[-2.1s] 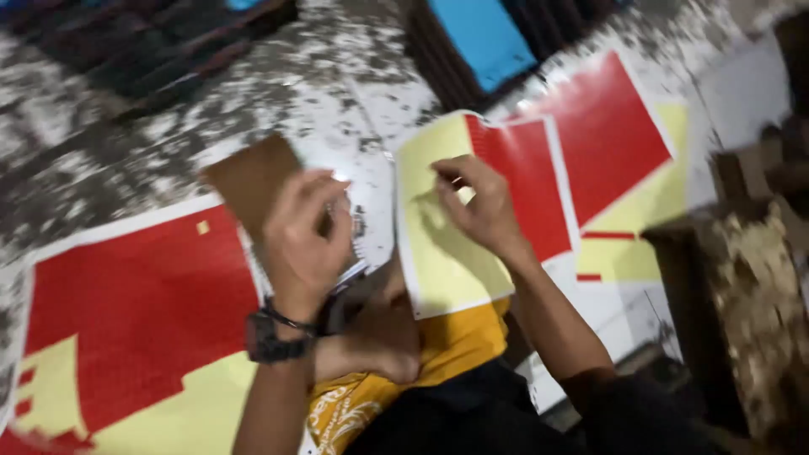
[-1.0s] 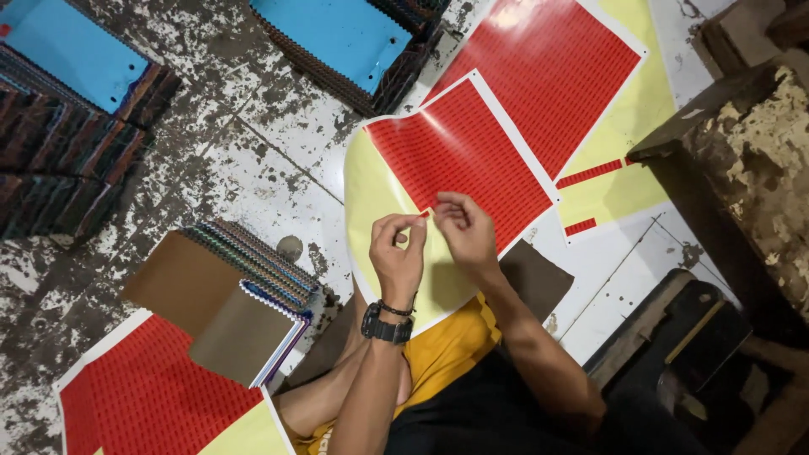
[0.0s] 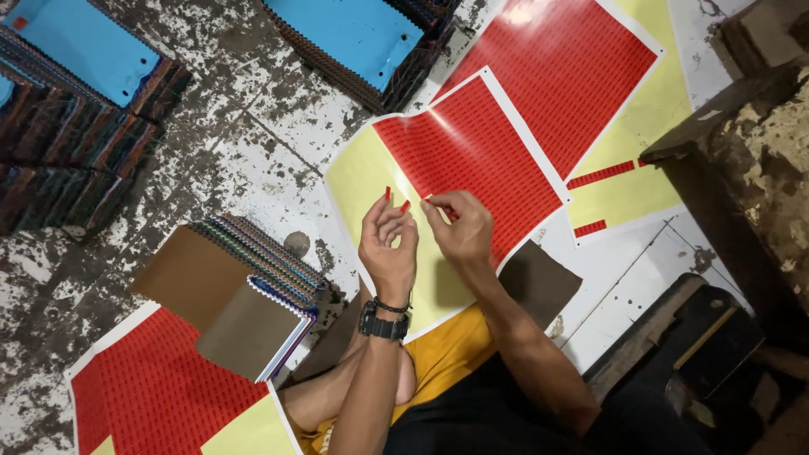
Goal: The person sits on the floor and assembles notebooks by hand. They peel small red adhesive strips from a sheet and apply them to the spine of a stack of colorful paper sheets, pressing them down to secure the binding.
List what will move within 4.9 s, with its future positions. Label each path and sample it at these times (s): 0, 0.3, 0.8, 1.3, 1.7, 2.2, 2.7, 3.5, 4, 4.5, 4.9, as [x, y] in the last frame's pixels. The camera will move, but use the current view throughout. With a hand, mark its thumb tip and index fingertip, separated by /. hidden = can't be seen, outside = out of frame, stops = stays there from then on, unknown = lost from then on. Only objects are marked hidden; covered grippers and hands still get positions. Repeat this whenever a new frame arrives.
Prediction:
small red sticker: [387, 193] [383, 181] [371, 185] [378, 184] [376, 174] [343, 181] [350, 183] [347, 187] [337, 190] [298, 200] hidden
small red sticker: [404, 206] [402, 191] [385, 190] [387, 188] [385, 178] [367, 181] [371, 183] [365, 190] [355, 192] [319, 199] hidden
small red sticker: [427, 198] [422, 210] [401, 202] [400, 198] [404, 191] [387, 189] [389, 191] [378, 196] [369, 198] [339, 206] [86, 331]
small red sticker: hidden hidden hidden [428, 196] [422, 211] [405, 208] [404, 209] [389, 215] [382, 215] [354, 225] [139, 341]
small red sticker: hidden hidden hidden hidden hidden [417, 190] [416, 216] [386, 256] [383, 256] [345, 285] [176, 404]
small red sticker: hidden hidden hidden hidden hidden hidden hidden hidden hidden [352, 293] [179, 411]
left hand: [412, 223]/[384, 198] [421, 215]/[380, 186] [411, 220]/[370, 192] [413, 222]/[376, 191] [421, 210]/[375, 181] [350, 208]/[343, 186] [352, 209]/[351, 189] [365, 210]/[347, 192] [350, 212]/[336, 195] [304, 229]/[301, 204] [94, 365]/[139, 338]
right hand: [423, 207]/[428, 200] [435, 229]/[431, 202] [423, 203]/[437, 191] [426, 205]/[434, 197] [434, 194]/[440, 185] [416, 198]/[425, 191] [428, 213]/[421, 215] [385, 261]/[390, 248] [386, 283]/[394, 273] [362, 269]/[365, 239] [173, 314]/[165, 306]

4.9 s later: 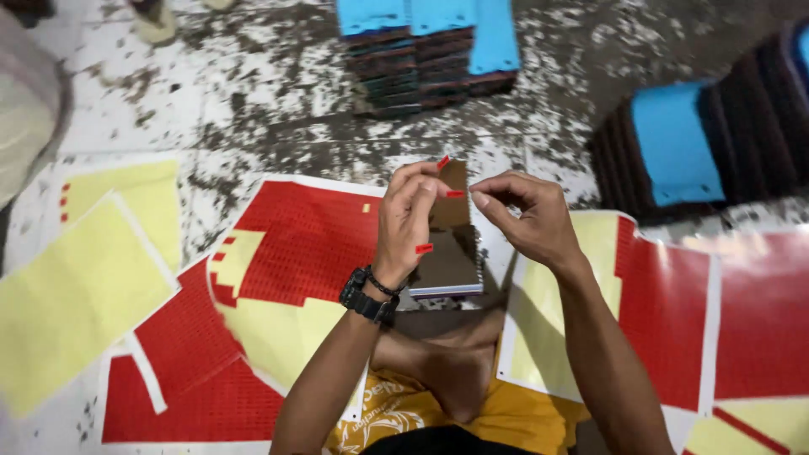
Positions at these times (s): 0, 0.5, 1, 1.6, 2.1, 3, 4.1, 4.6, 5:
small red sticker: [444, 162] hidden hidden hidden hidden [416, 169] hidden hidden hidden
small red sticker: [455, 193] [429, 172] [415, 171] [416, 172] hidden hidden hidden hidden hidden
small red sticker: [425, 246] [393, 236] hidden hidden [398, 219] hidden [395, 216] [391, 211] [387, 207]
small red sticker: [421, 252] [391, 241] hidden hidden hidden hidden [394, 221] [390, 217] [386, 215]
left hand: [430, 182]/[449, 192] [390, 182]/[387, 162] [404, 194]/[407, 190] [409, 192]/[415, 180] [395, 190]/[396, 154] [390, 187]/[407, 180] [397, 183]/[405, 152] [390, 192]/[409, 177] [398, 184]/[413, 178]
right hand: [476, 199]/[476, 190] [437, 176]/[438, 174] [427, 173]/[425, 176] [438, 174]/[429, 157] [435, 194]/[437, 191] [432, 179]/[430, 178] [424, 188]/[420, 183] [431, 181]/[426, 180] [443, 176]/[437, 159]

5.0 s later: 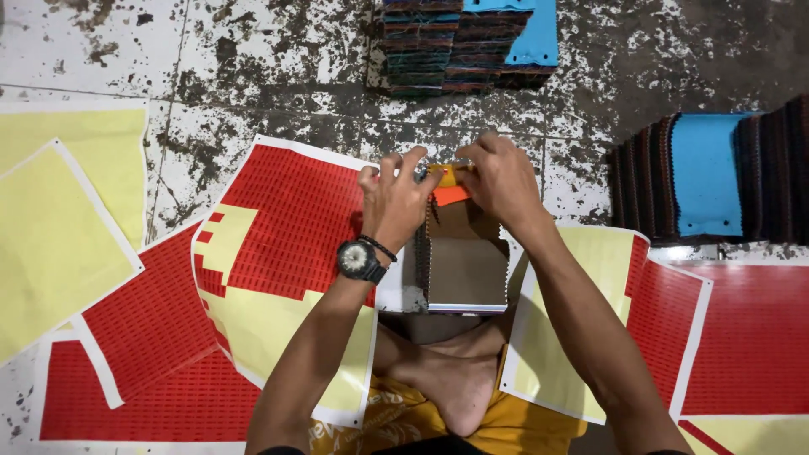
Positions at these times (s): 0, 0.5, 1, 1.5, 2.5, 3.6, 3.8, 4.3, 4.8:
small red sticker: [407, 210] [403, 203] [408, 202] [423, 216] [410, 206] [451, 173] [442, 175] stops
left hand: [418, 181]/[435, 177] [409, 169]/[420, 139] [413, 166]/[426, 140] [421, 171]/[440, 154] [409, 163]/[426, 149] [402, 131]/[407, 124] [409, 164]/[419, 161] [424, 190]/[436, 178] [411, 166]/[423, 156]
right hand: [463, 176]/[460, 157] [462, 176]/[460, 169] [454, 200]/[461, 190] [453, 188]/[446, 185] [456, 172]/[460, 175] [459, 177]/[452, 180] [453, 178]/[447, 184] [447, 194]/[446, 193] [467, 172]/[468, 173]

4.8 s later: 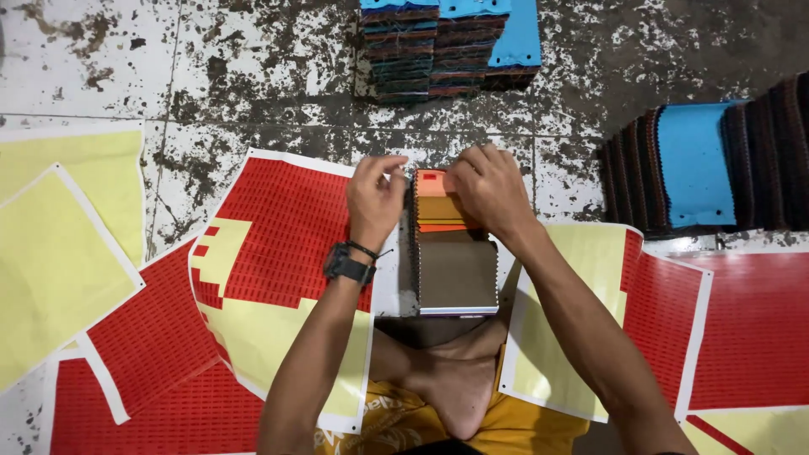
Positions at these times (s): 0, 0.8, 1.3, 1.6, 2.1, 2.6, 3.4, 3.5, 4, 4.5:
small red sticker: hidden [430, 199] [428, 185] [428, 179] [427, 179] [427, 179] hidden hidden hidden hidden
left hand: [397, 172]/[409, 162] [416, 132]/[438, 131] [390, 134]/[398, 128] [398, 179]/[410, 176] [407, 189]/[423, 184] [402, 179]/[418, 169] [415, 175]/[435, 188] [413, 177]/[436, 188] [416, 170]/[424, 188] [426, 194]/[435, 187]
right hand: [454, 175]/[455, 177] [432, 202]/[427, 199] [443, 193]/[437, 193] [441, 188]/[437, 187] [455, 182]/[447, 161] [455, 180]/[455, 182] [451, 210]/[451, 204] [455, 231]/[438, 188] [445, 211]/[435, 167] [483, 252]/[478, 239]

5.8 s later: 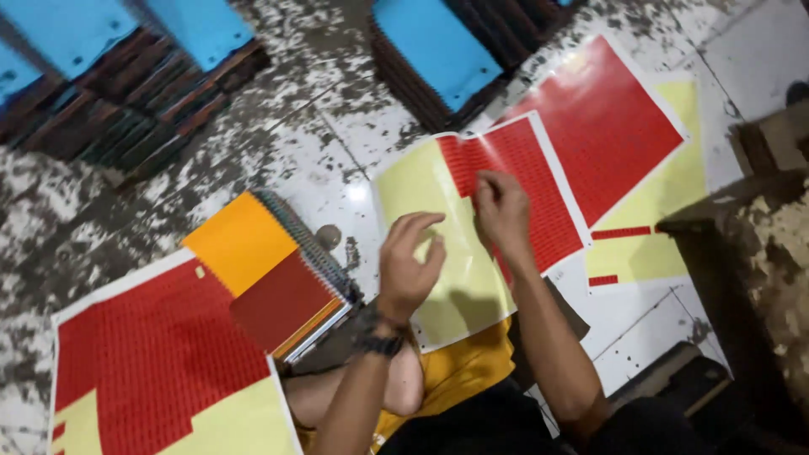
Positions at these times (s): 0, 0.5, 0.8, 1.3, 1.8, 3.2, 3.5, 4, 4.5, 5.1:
small red sticker: hidden hidden [459, 199] [446, 203] [443, 181] [405, 174] [412, 164] [393, 168] [385, 163] [373, 173]
small red sticker: hidden hidden hidden hidden [460, 205] [417, 177] [421, 163] [400, 169] [396, 160] [385, 171]
small red sticker: hidden hidden hidden hidden hidden [431, 190] [442, 185] [421, 185] [412, 175] [400, 182]
small red sticker: hidden hidden hidden hidden hidden hidden [450, 204] [435, 199] [423, 189] [410, 196]
small red sticker: hidden hidden hidden hidden hidden hidden hidden [449, 183] [416, 231] [402, 236]
left hand: [435, 237]/[444, 215] [463, 232]/[455, 202] [457, 217]/[452, 199] [448, 213]/[444, 209] [461, 208]/[440, 186] [440, 205]/[403, 180] [454, 204]/[412, 171] [431, 202]/[393, 175] [386, 186]/[383, 169] [375, 193]/[372, 178]
right hand: [481, 183]/[478, 173] [459, 204]/[468, 197] [457, 204]/[465, 198] [455, 202]/[465, 192] [462, 221]/[464, 202] [454, 192]/[459, 190] [460, 222]/[455, 202] [451, 190]/[454, 185] [427, 218]/[445, 190] [446, 186]/[446, 185]

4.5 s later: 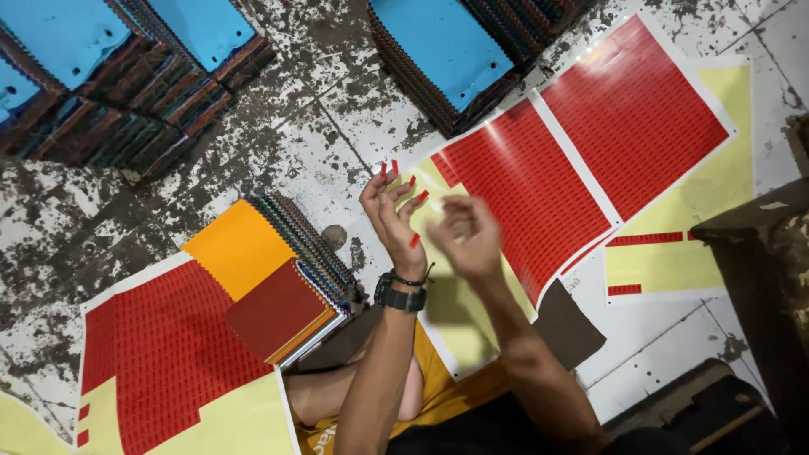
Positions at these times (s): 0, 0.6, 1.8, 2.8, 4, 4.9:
small red sticker: [383, 168] [371, 179] hidden hidden hidden hidden
small red sticker: [394, 166] [383, 177] hidden hidden hidden hidden
small red sticker: [412, 181] [399, 188] [136, 316] hidden [198, 252] [216, 233]
small red sticker: [423, 196] [408, 203] [183, 332] [207, 242] hidden hidden
small red sticker: [415, 240] [400, 244] [197, 397] hidden hidden hidden
left hand: [383, 194]/[382, 174] [371, 200]/[370, 183] [129, 356]/[180, 330] [199, 273]/[202, 256] [192, 282]/[185, 258] [180, 283]/[160, 260]
right hand: [427, 226]/[448, 196] [450, 191]/[451, 190] [202, 319]/[198, 320] [220, 252]/[219, 244] [209, 254]/[209, 254] [227, 219]/[231, 218]

